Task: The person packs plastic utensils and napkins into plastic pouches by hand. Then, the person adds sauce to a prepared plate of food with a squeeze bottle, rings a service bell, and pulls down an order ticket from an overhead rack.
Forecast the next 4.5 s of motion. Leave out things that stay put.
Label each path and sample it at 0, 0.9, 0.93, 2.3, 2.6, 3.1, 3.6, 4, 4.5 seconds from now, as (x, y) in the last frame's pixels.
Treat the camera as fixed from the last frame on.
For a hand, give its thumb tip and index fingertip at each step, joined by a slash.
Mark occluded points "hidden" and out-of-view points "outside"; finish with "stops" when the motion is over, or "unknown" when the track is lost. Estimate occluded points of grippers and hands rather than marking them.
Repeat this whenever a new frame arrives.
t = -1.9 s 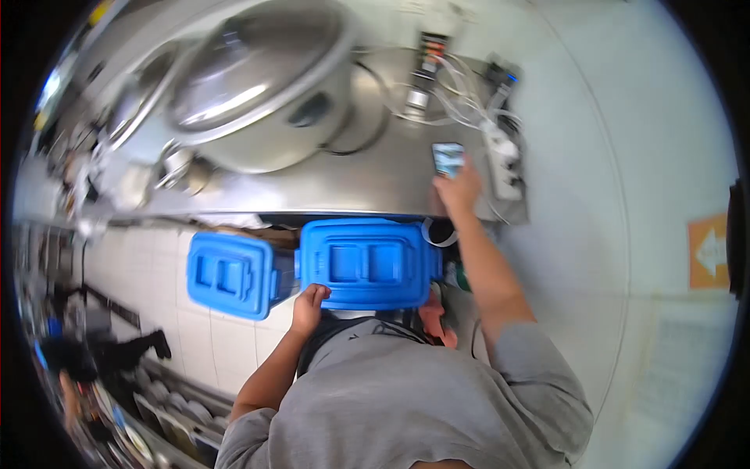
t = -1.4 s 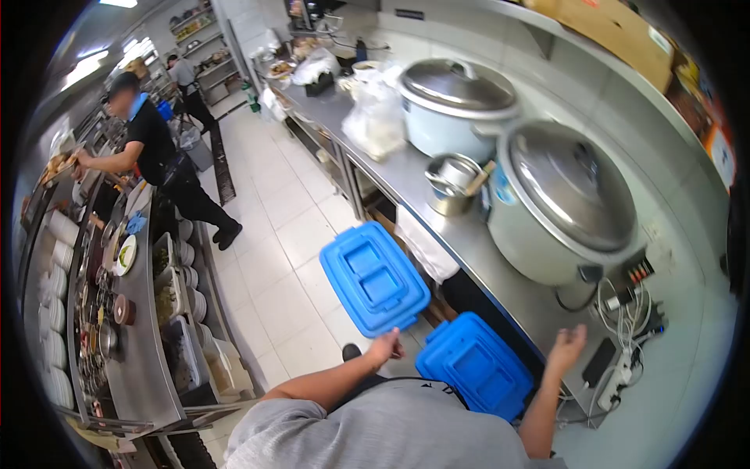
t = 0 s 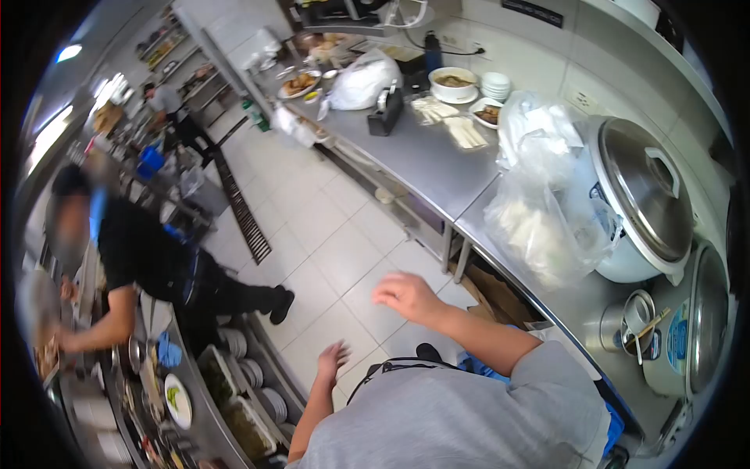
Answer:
tape roll core with yellow inside: (312, 97) (312, 97) (312, 97) (248, 78) (222, 99) (201, 115) (182, 122) (180, 140) (187, 178)
left hand: (338, 343)/(345, 344) (312, 222)/(313, 223) (311, 226)/(312, 229) (233, 93)/(240, 94) (222, 99)/(226, 99) (197, 116)/(201, 115) (186, 122)/(180, 122) (178, 141)/(177, 142) (186, 175)/(186, 180)
right hand: (378, 299)/(380, 295) (304, 118)/(309, 114) (306, 115)/(309, 111) (249, 77)/(249, 77) (223, 96)/(222, 96) (199, 116)/(199, 116) (185, 119)/(185, 119) (179, 130)/(178, 132) (206, 129)/(207, 129)

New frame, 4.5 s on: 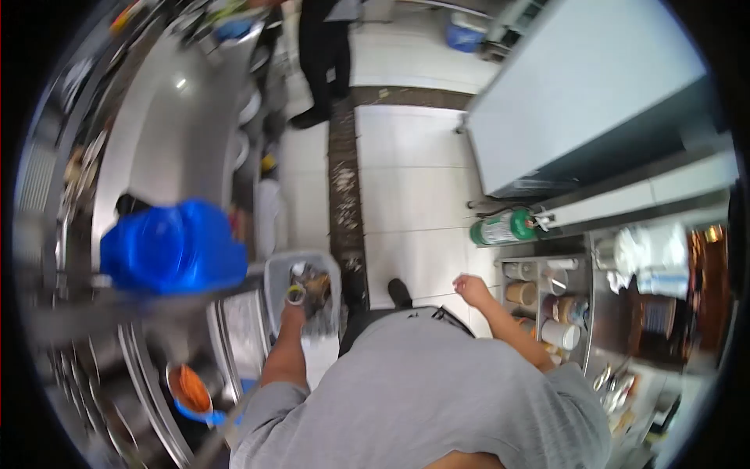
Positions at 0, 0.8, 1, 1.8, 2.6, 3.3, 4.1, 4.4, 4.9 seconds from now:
right hand: (456, 287)/(455, 285) (424, 431)/(423, 431) (401, 465)/(397, 466) outside outside outside outside outside outside

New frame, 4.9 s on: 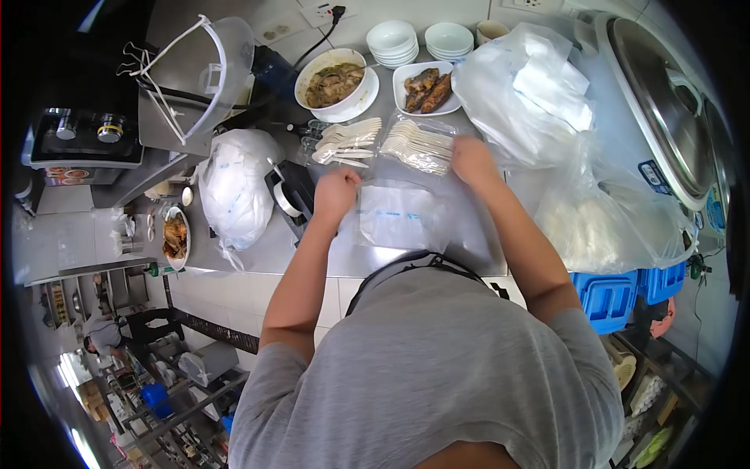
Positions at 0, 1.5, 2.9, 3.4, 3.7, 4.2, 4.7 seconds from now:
clear plastic pouch with white napkin: (404, 216) (404, 216) (384, 209) (395, 223) (417, 230) (426, 222) (426, 224)
white plastic fork: hidden (475, 116) (459, 219) (430, 226) (414, 229) (422, 220) (412, 225)
left hand: (357, 183)/(357, 179) (350, 138)/(349, 130) (435, 220)/(420, 221) (441, 235)/(435, 234) (405, 246)/(397, 211) (418, 248)/(396, 207) (397, 260)/(388, 209)
right hand: (451, 154)/(455, 148) (506, 136)/(506, 127) (486, 216)/(488, 215) (446, 228)/(446, 226) (454, 226)/(452, 209) (465, 256)/(468, 253) (403, 242)/(402, 226)

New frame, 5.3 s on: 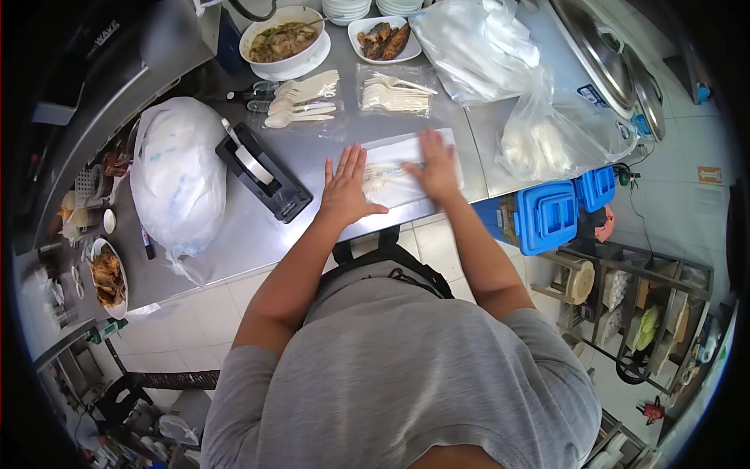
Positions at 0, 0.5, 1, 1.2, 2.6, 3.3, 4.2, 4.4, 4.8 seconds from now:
clear plastic pouch with white napkin: (398, 172) (402, 171) (408, 160) (407, 156) (408, 166) (399, 167) (399, 166) (417, 162) (396, 171)
left hand: (384, 212)/(361, 150) (371, 215)/(373, 206) (368, 192)/(365, 189) (362, 168)/(361, 168) (391, 187)/(392, 163) (384, 189)/(375, 160) (384, 190)/(375, 160) (384, 189)/(368, 155) (385, 192)/(353, 148)
right hand: (401, 167)/(421, 133) (429, 197)/(433, 169) (447, 166)/(446, 168) (447, 156)/(447, 162) (393, 197)/(401, 162) (304, 188)/(317, 174) (317, 205)/(317, 209) (350, 168)/(346, 173) (380, 157)/(381, 163)

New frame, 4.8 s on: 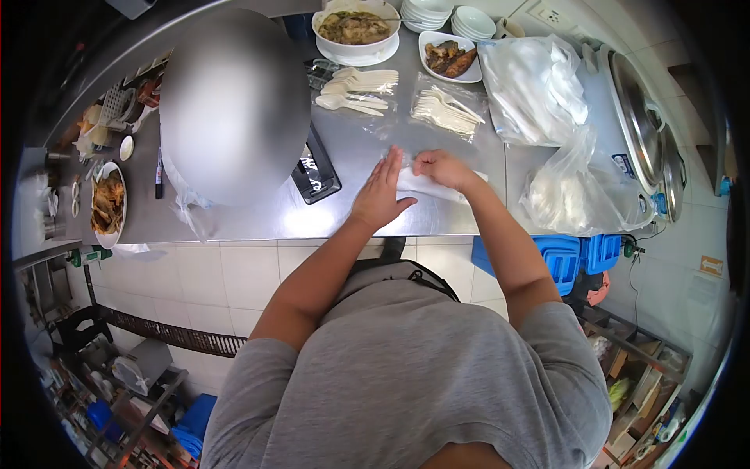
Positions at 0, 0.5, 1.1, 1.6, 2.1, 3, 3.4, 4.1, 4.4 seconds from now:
clear plastic pouch with white napkin: (431, 184) (448, 182) (433, 177) (478, 181) (468, 184) (440, 183) (404, 187) (226, 171) (222, 183)
left hand: (414, 201)/(397, 150) (415, 197)/(402, 159) (418, 191)/(407, 158) (477, 196)/(481, 188) (436, 190)/(470, 209) (432, 250)/(452, 214) (402, 195)/(405, 172) (202, 176)/(215, 165) (200, 190)/(212, 177)
right hand: (419, 167)/(418, 173) (409, 164)/(415, 166) (478, 177)/(481, 184) (543, 185)/(525, 179) (471, 229)/(463, 222) (447, 195)/(448, 189) (422, 203)/(420, 198) (314, 168)/(315, 177) (316, 196)/(316, 198)

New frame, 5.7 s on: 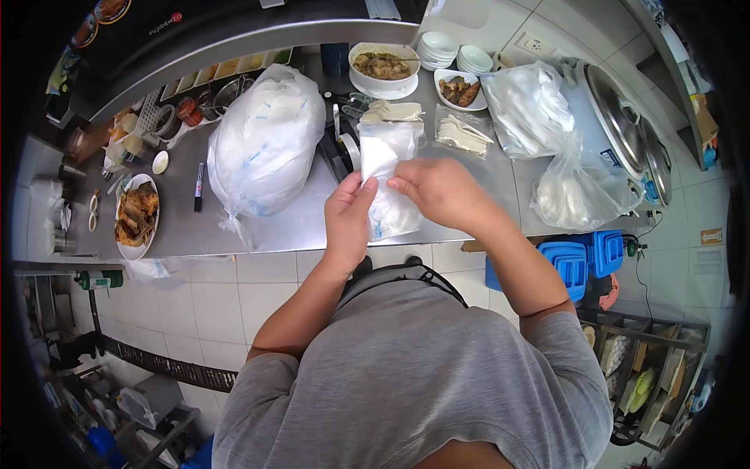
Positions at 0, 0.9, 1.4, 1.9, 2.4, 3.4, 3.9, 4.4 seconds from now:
clear plastic pouch with white napkin: (389, 178) (500, 169) (545, 94) hidden hidden hidden hidden hidden
clear plastic pouch with white napkin: hidden hidden hidden hidden (268, 118) (369, 146) (495, 149) (438, 202)
left hand: (372, 180)/(381, 169) (470, 167)/(469, 165) (495, 154)/(493, 153) (476, 167)/(471, 162) (287, 139)/(282, 136) (325, 144)/(320, 128) (452, 192)/(470, 187) (472, 194)/(459, 206)
right hand: (394, 185)/(406, 184) (513, 162)/(514, 161) (534, 108)/(532, 108) (540, 127)/(538, 121) (463, 165)/(459, 160) (404, 145)/(401, 119) (533, 147)/(532, 147) (496, 178)/(497, 163)

